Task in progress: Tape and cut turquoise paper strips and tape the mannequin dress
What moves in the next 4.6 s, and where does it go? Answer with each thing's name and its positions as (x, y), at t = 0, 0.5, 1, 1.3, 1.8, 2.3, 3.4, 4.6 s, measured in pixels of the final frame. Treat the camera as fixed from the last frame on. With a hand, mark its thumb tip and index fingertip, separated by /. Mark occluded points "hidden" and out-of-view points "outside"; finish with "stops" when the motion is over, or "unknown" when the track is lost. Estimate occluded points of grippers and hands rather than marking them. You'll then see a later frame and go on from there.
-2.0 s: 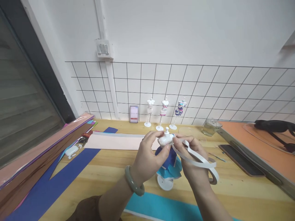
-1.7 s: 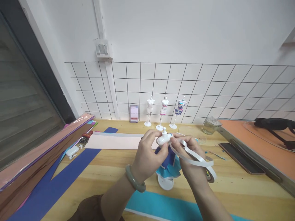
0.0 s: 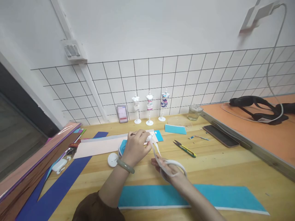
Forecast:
small mannequin with blue and turquoise skirt: (126, 147) (123, 149) (123, 151) (122, 152) (126, 148) (126, 146) (126, 148) (122, 146)
roll of white double-sided tape: (173, 171) (171, 167) (172, 167) (172, 164) (169, 165) (163, 167) stops
left hand: (147, 141)/(151, 137) (147, 142)/(151, 138) (148, 145)/(152, 140) (145, 142)/(149, 138) (150, 145)/(154, 142) (148, 143)/(153, 141) stops
right hand: (159, 159)/(152, 160) (159, 164)/(153, 171) (160, 170)/(156, 175) (161, 165)/(159, 170) (171, 167)/(177, 179) (155, 145)/(155, 151) (156, 150)/(158, 156) (157, 148)/(155, 147)

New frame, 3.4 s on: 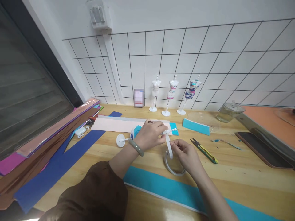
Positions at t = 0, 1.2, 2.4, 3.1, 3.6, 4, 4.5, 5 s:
small mannequin with blue and turquoise skirt: (138, 131) (135, 128) (135, 129) (133, 129) (132, 129) (132, 129) (131, 130) (142, 137)
yellow and black thread snips: (205, 151) (205, 151) (201, 145) (184, 132) (175, 132) (174, 132) (172, 133) (176, 148)
left hand: (164, 134)/(168, 131) (162, 133)/(166, 130) (161, 133)/(166, 130) (159, 133)/(164, 130) (159, 133)/(164, 130) (159, 132)/(163, 129) (156, 127)/(160, 124) (153, 120)/(158, 115)
right hand: (170, 142)/(171, 148) (171, 140)/(169, 138) (203, 150)/(200, 152) (177, 135)/(182, 139) (169, 133)/(174, 134) (167, 132)/(172, 131) (169, 132)/(169, 132) (174, 153)/(174, 150)

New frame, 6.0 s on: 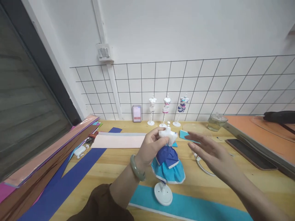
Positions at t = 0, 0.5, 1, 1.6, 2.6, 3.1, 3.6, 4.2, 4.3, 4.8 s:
small mannequin with blue and turquoise skirt: (167, 158) (169, 161) (167, 145) (168, 141) (173, 149) (175, 150) stops
long turquoise paper strip: (191, 207) (191, 207) (191, 207) (191, 207) (191, 207) (191, 207) (191, 207) (202, 220) outside (196, 207)
left hand: (170, 138)/(169, 131) (171, 140)/(170, 131) (168, 135)/(167, 125) (171, 143)/(166, 121) (161, 131)/(154, 117) (155, 127)/(161, 127) (147, 129)/(148, 133) (173, 215)/(173, 184) (173, 214)/(173, 189) (158, 201)/(159, 191)
right hand: (191, 144)/(189, 135) (183, 139)/(178, 132) (179, 140)/(180, 131) (161, 118)/(169, 124) (175, 122)/(176, 122) (185, 125)/(182, 119) (213, 209)/(204, 196) (224, 219)/outside (228, 219)/outside (231, 199)/(221, 193)

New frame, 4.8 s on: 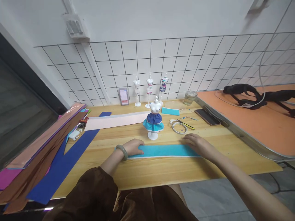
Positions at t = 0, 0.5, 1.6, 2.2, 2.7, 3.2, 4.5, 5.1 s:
left hand: (143, 153)/(144, 149) (158, 180)/(159, 157) (136, 178)/(133, 157) (130, 170)/(131, 157) (127, 160)/(130, 159) (132, 162)/(129, 160) (147, 151)/(152, 149) (137, 152)/(143, 147)
right hand: (187, 143)/(183, 142) (184, 171)/(179, 157) (213, 165)/(209, 154) (215, 156)/(212, 148) (206, 156)/(202, 148) (175, 154)/(173, 154) (171, 154)/(168, 147) (174, 152)/(171, 152)

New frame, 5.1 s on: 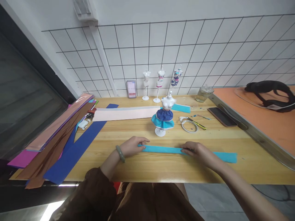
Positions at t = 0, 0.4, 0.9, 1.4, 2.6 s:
long turquoise paper strip: (177, 150) (168, 151) (173, 145) (181, 148) (181, 150)
left hand: (144, 147)/(150, 143) (139, 146)/(143, 140) (136, 141)/(139, 137) (140, 150)/(142, 151) (142, 169)/(143, 154)
right hand: (183, 151)/(179, 151) (199, 150)/(197, 150) (212, 146)/(209, 146) (227, 155)/(222, 153) (238, 166)/(228, 157)

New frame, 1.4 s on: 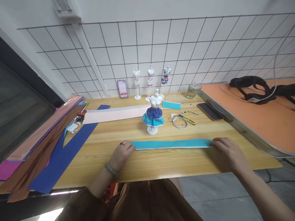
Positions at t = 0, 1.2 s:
left hand: (133, 149)/(135, 150) (135, 168)/(135, 153)
right hand: (214, 147)/(209, 145) (225, 157)/(216, 149)

